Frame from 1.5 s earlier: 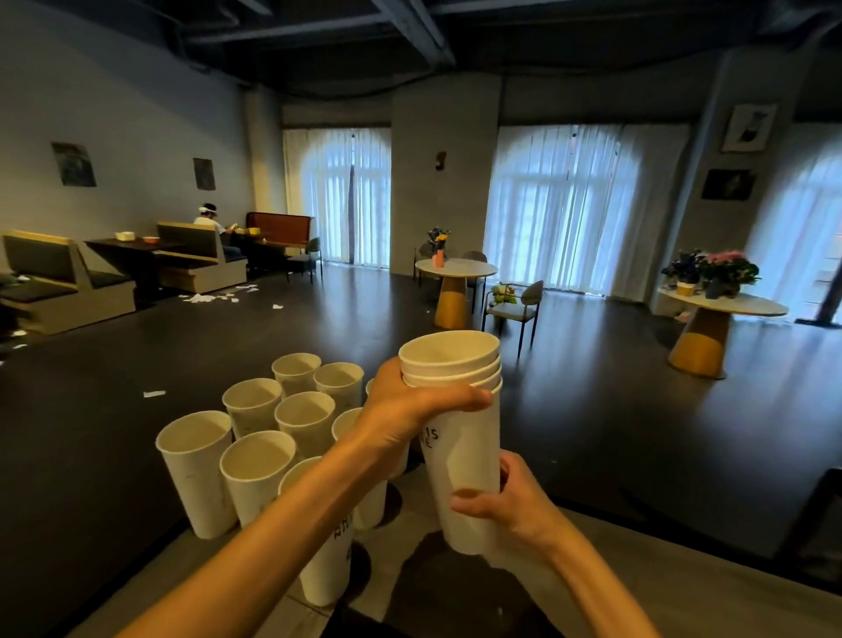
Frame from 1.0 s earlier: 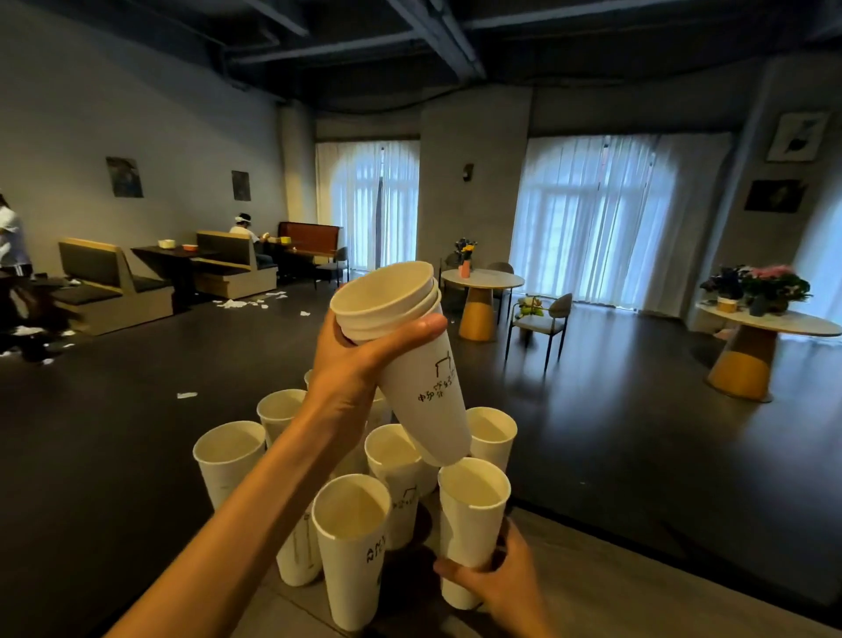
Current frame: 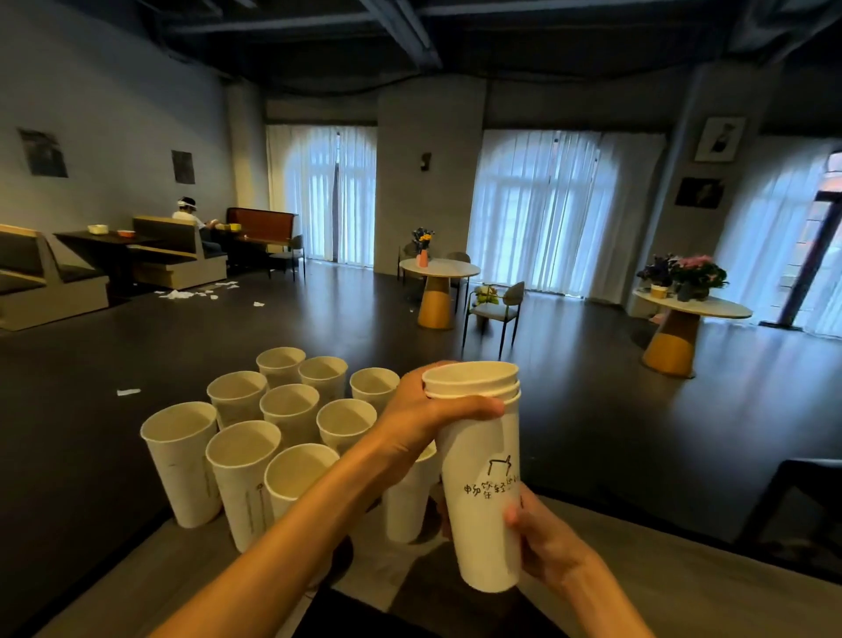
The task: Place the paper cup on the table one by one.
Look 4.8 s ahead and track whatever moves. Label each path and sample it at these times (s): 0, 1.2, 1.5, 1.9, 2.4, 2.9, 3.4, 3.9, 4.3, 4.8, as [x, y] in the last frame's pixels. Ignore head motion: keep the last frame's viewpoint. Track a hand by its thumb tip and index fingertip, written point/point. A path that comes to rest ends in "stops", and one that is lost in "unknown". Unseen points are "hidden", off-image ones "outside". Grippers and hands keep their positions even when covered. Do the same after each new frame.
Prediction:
short stack of white paper cups, down to one cup: [480, 467] [354, 372] [428, 408] [534, 468] [519, 435] [444, 358] [497, 443] [486, 494] stops
white paper cup with bold lettering and green logo: hidden hidden hidden hidden [500, 507] [491, 453] [492, 439] [494, 427] stops
left hand: [501, 413]/[482, 373] [376, 341]/[353, 284] [442, 359]/[422, 306] [575, 448]/[531, 384] [550, 401]/[497, 345] [462, 326]/[416, 289] [516, 437]/[497, 377] [492, 496]/[499, 429] [495, 493]/[498, 431] [494, 491]/[492, 433]
right hand: [493, 522]/[456, 478] [346, 585]/[401, 521] [427, 608]/[457, 521] [501, 567]/[525, 505] [469, 547]/[507, 496] [462, 509]/[488, 465] [476, 485]/[486, 471] [498, 567]/[507, 518] [450, 576]/[483, 504] [444, 563]/[484, 504]

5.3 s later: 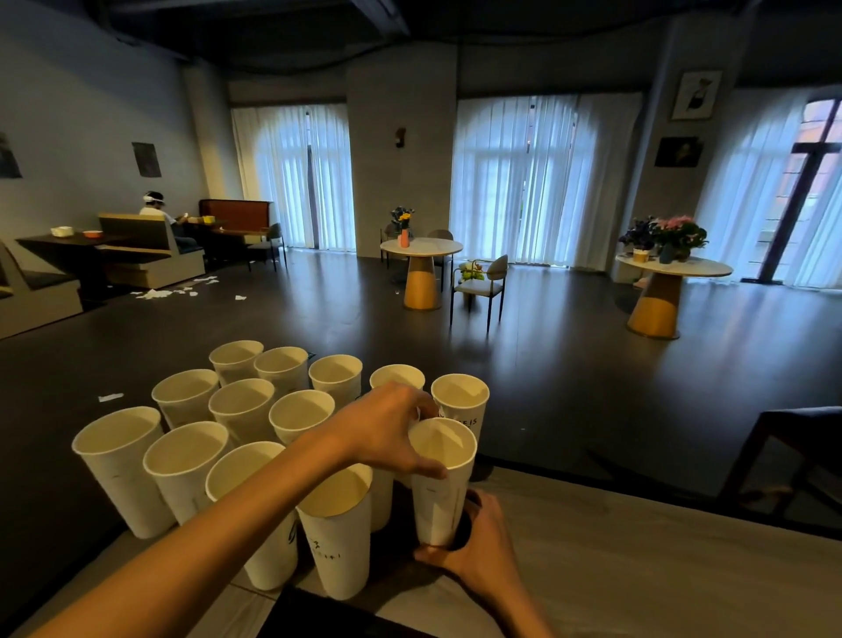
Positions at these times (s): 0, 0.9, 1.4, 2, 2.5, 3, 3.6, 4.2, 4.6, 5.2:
tall stack of white paper cups: hidden outside outside outside outside outside outside outside [559, 516] [354, 337]
left hand: [450, 468]/[444, 408] [663, 542]/[660, 510] outside outside outside outside outside outside/[661, 572] [688, 589]/[532, 469] [405, 354]/[310, 306]
right hand: [414, 555]/[455, 487] outside/[656, 591] outside unknown

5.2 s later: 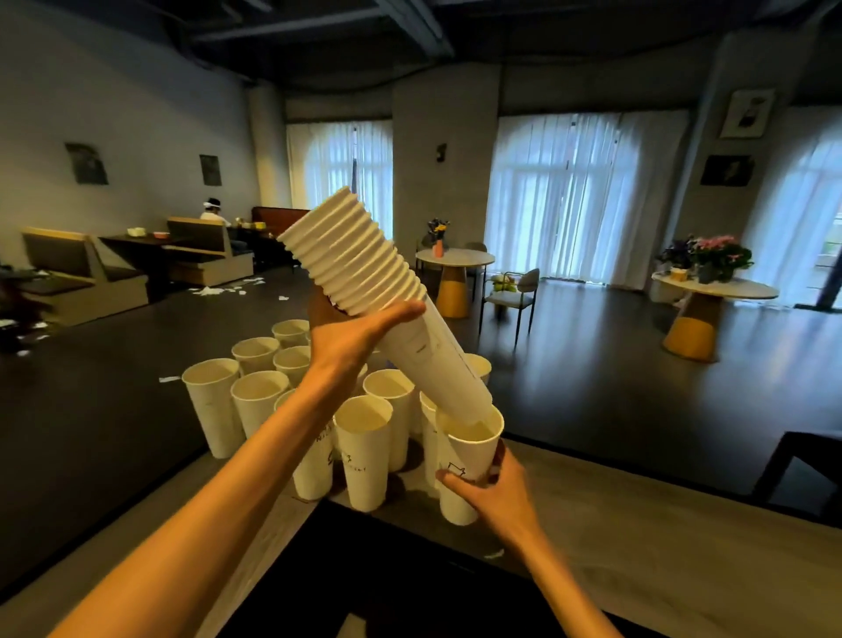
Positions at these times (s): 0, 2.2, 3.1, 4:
tall stack of white paper cups: [384, 303] [465, 278] [526, 334] [468, 282]
white paper cup with black doodle: [466, 466] [429, 466] stops
white paper cup: hidden [516, 421] [530, 380] [530, 380]
left hand: [415, 307]/[357, 277] [495, 285]/[447, 255] [552, 353]/[517, 296] [499, 283]/[460, 255]
right hand: [439, 478]/[473, 435] [493, 440]/[525, 411] [541, 487]/[548, 440] [489, 473]/[524, 441]

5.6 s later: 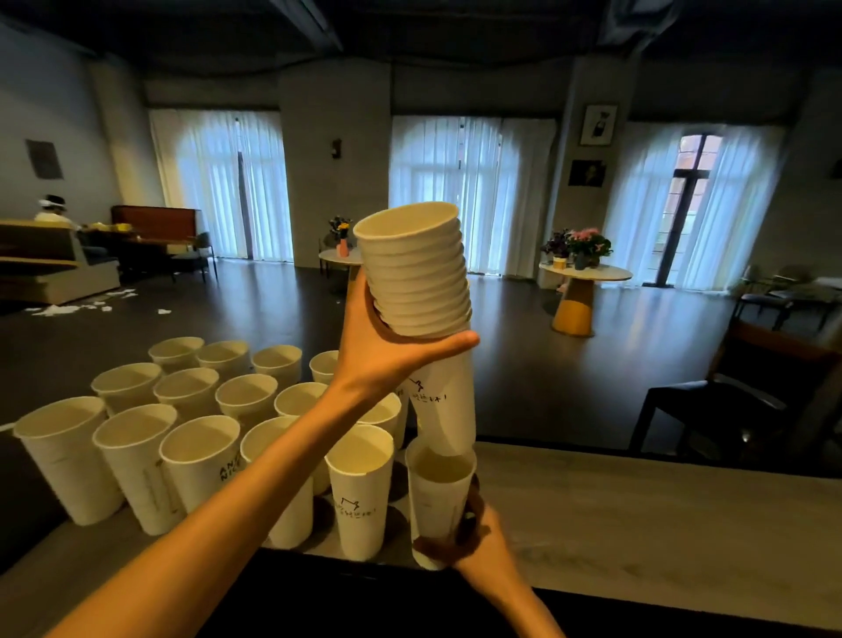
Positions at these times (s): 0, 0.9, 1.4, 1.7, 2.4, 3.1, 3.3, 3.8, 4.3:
tall stack of white paper cups: [424, 326] [559, 392] [491, 293] [461, 291] [563, 374] [492, 307] [466, 298] [482, 298] [476, 302]
white paper cup with black doodle: hidden hidden [511, 426] [494, 415] [537, 384] stops
left hand: [465, 339]/[397, 262] [597, 398]/[556, 332] [526, 283]/[467, 256] [489, 278]/[452, 260] [596, 369]/[561, 332] [545, 294]/[474, 269] [516, 281]/[442, 262] [521, 288]/[473, 263] [523, 281]/[459, 259]

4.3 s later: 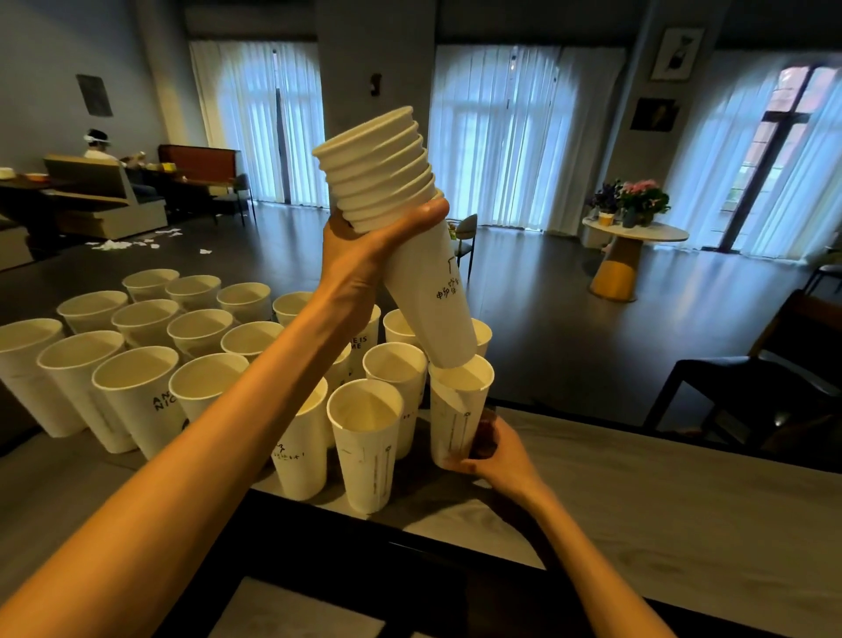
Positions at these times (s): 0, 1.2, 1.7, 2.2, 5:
tall stack of white paper cups: [401, 237] hidden [473, 268] [587, 366] hidden
white paper cup with small print: [458, 410] [462, 383] stops

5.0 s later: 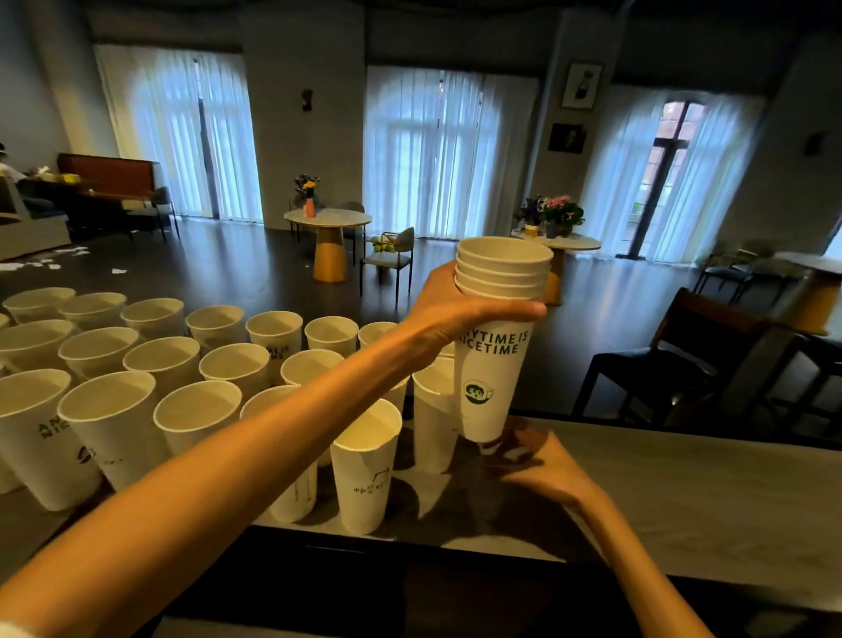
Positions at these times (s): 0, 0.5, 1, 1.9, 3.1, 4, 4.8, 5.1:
tall stack of white paper cups: hidden [495, 398] [455, 284] [598, 430] [494, 292] [479, 280] [550, 373] [516, 300]
white paper cup with black doodle: hidden hidden hidden hidden [573, 402] [515, 381] [549, 357] [566, 345]
right hand: [489, 480]/[490, 439] [475, 465]/[486, 422] [419, 501]/[446, 452] [556, 508]/[588, 434] [537, 409]/[556, 367] [510, 409]/[530, 361] [548, 454]/[543, 414] [513, 481]/[513, 434]

